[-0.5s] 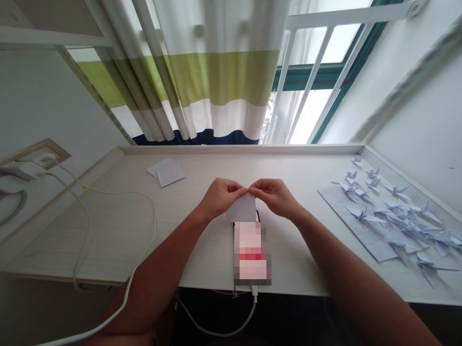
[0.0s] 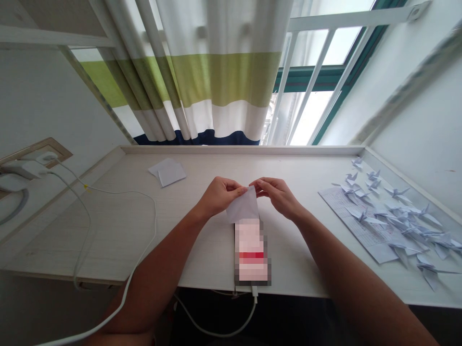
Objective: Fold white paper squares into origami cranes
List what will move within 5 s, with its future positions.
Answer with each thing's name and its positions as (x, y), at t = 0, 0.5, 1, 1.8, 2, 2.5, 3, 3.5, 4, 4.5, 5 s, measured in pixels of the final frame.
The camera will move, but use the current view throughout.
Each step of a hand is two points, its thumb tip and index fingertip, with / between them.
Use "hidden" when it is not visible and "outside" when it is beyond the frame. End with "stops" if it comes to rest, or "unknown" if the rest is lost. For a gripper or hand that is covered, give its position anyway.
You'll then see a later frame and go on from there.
white paper sheet: (243, 206) (245, 210) (243, 207) (247, 205) (248, 205) (250, 207) (246, 210) (252, 206) (257, 197) (252, 204) (254, 197)
left hand: (249, 188)/(247, 192) (251, 191)/(248, 195) (251, 190)/(248, 194) (248, 188)/(247, 196) (247, 188)/(246, 196) (246, 191)/(244, 198) (249, 194)/(247, 200) (247, 191)/(243, 199) (234, 175)/(233, 184) (251, 191)/(247, 195) (234, 168)/(242, 180)
right hand: (255, 179)/(249, 188) (250, 188)/(248, 197) (257, 177)/(251, 190) (254, 185)/(254, 193) (254, 184)/(255, 192) (253, 188)/(252, 194) (249, 191)/(248, 197) (255, 188)/(254, 195) (263, 180)/(262, 187) (257, 186)/(254, 193) (264, 179)/(261, 186)

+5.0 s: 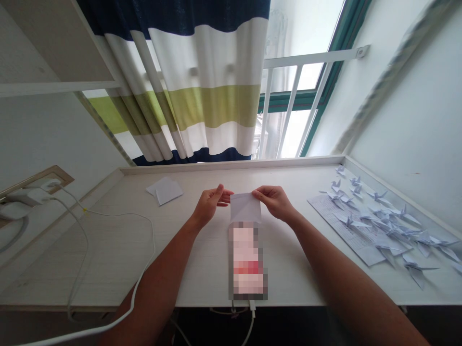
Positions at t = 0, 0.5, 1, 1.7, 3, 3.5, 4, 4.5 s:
white paper sheet: (245, 209) (245, 209) (241, 213) (239, 214) (243, 220) (239, 213) stops
left hand: (225, 184)/(234, 194) (233, 194)/(234, 198) (237, 198)/(236, 201) (236, 200)/(234, 208) (240, 204)/(240, 207) (238, 206)/(237, 195) (235, 196)/(235, 200) (233, 193)/(230, 192)
right hand: (252, 192)/(252, 198) (252, 192)/(251, 198) (246, 197)/(247, 204) (246, 198)/(245, 206) (243, 202)/(242, 207) (245, 199)/(242, 196) (245, 198)/(242, 199) (248, 201)/(243, 196)

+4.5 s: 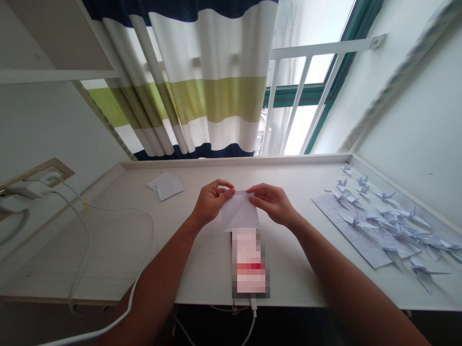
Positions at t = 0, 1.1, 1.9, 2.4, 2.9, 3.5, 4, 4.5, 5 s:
white paper sheet: (240, 211) (239, 210) (240, 210) (241, 205) (243, 202) (241, 203) (242, 206) (242, 210) (244, 215)
left hand: (236, 190)/(233, 189) (237, 192)/(236, 191) (237, 193)/(237, 191) (237, 195)/(239, 190) (236, 193)/(235, 185) (235, 190)/(237, 191) (235, 192)/(234, 194) (241, 198)/(241, 197) (243, 200)/(243, 204)

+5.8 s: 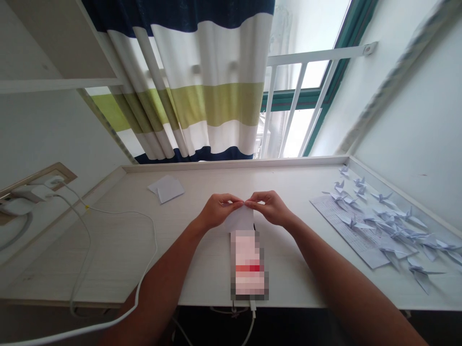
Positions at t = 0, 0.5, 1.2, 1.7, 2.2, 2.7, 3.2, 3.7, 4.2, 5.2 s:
white paper sheet: (240, 218) (243, 214) (249, 216) (248, 215) (246, 212) (243, 209) (248, 215) (243, 212) (242, 208) (237, 219)
left hand: (243, 203)/(244, 203) (239, 199)/(239, 201) (241, 201)/(242, 201) (241, 200)/(241, 202) (236, 197)/(237, 199) (233, 195)/(234, 197) (244, 203)/(245, 206) (238, 198)/(239, 201) (233, 195)/(234, 197) (243, 200)/(242, 189)
right hand: (245, 202)/(246, 207) (250, 197)/(251, 203) (249, 199)/(248, 200) (246, 201)/(248, 205) (253, 197)/(254, 203) (256, 191)/(254, 186) (245, 201)/(245, 202) (250, 196)/(248, 200) (252, 193)/(251, 197) (248, 202)/(244, 196)

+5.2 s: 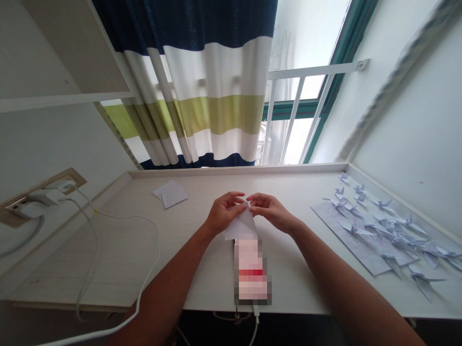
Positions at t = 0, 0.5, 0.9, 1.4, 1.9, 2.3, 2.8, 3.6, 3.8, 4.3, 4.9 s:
white paper sheet: (240, 224) (236, 224) (236, 231) (234, 225) (233, 198) (230, 195) (228, 196) (234, 195) stops
left hand: (246, 205)/(245, 195) (245, 209)/(244, 208) (247, 213)/(247, 217) (245, 207)/(245, 211) (246, 180)/(243, 185) (242, 176)/(240, 180) (243, 177)/(242, 181) (246, 177)/(245, 183) (246, 176)/(245, 182) (245, 172)/(244, 179) (244, 173)/(244, 175)
right hand: (251, 208)/(248, 202) (246, 212)/(244, 206) (245, 213)/(247, 215) (245, 205)/(246, 210) (244, 178)/(247, 184) (240, 175)/(244, 180) (243, 176)/(245, 183) (245, 175)/(248, 181) (245, 175)/(248, 181) (245, 170)/(249, 177) (244, 174)/(251, 183)

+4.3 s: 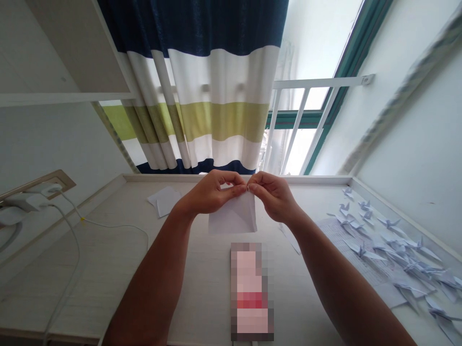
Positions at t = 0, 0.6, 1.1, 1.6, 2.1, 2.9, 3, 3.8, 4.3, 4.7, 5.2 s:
white paper sheet: (232, 212) (233, 211) (235, 222) (237, 223) (236, 220) (232, 221) (234, 221) (236, 227) (235, 223) (235, 225) (230, 229)
left hand: (249, 187)/(247, 193) (248, 188)/(247, 190) (252, 207)/(246, 210) (251, 206)/(246, 208) (252, 206)/(246, 208) (250, 217)/(246, 216) (251, 215)/(247, 213) (254, 220)/(248, 221) (253, 219)/(252, 218) (253, 217)/(253, 214) (254, 221)/(251, 219)
right hand: (249, 184)/(253, 192) (248, 189)/(254, 199) (246, 198)/(256, 207) (247, 196)/(257, 206) (250, 198)/(259, 209) (247, 206)/(255, 217) (247, 204)/(255, 215) (249, 207)/(259, 217) (251, 209)/(262, 218) (252, 205)/(260, 217) (248, 213)/(264, 221)

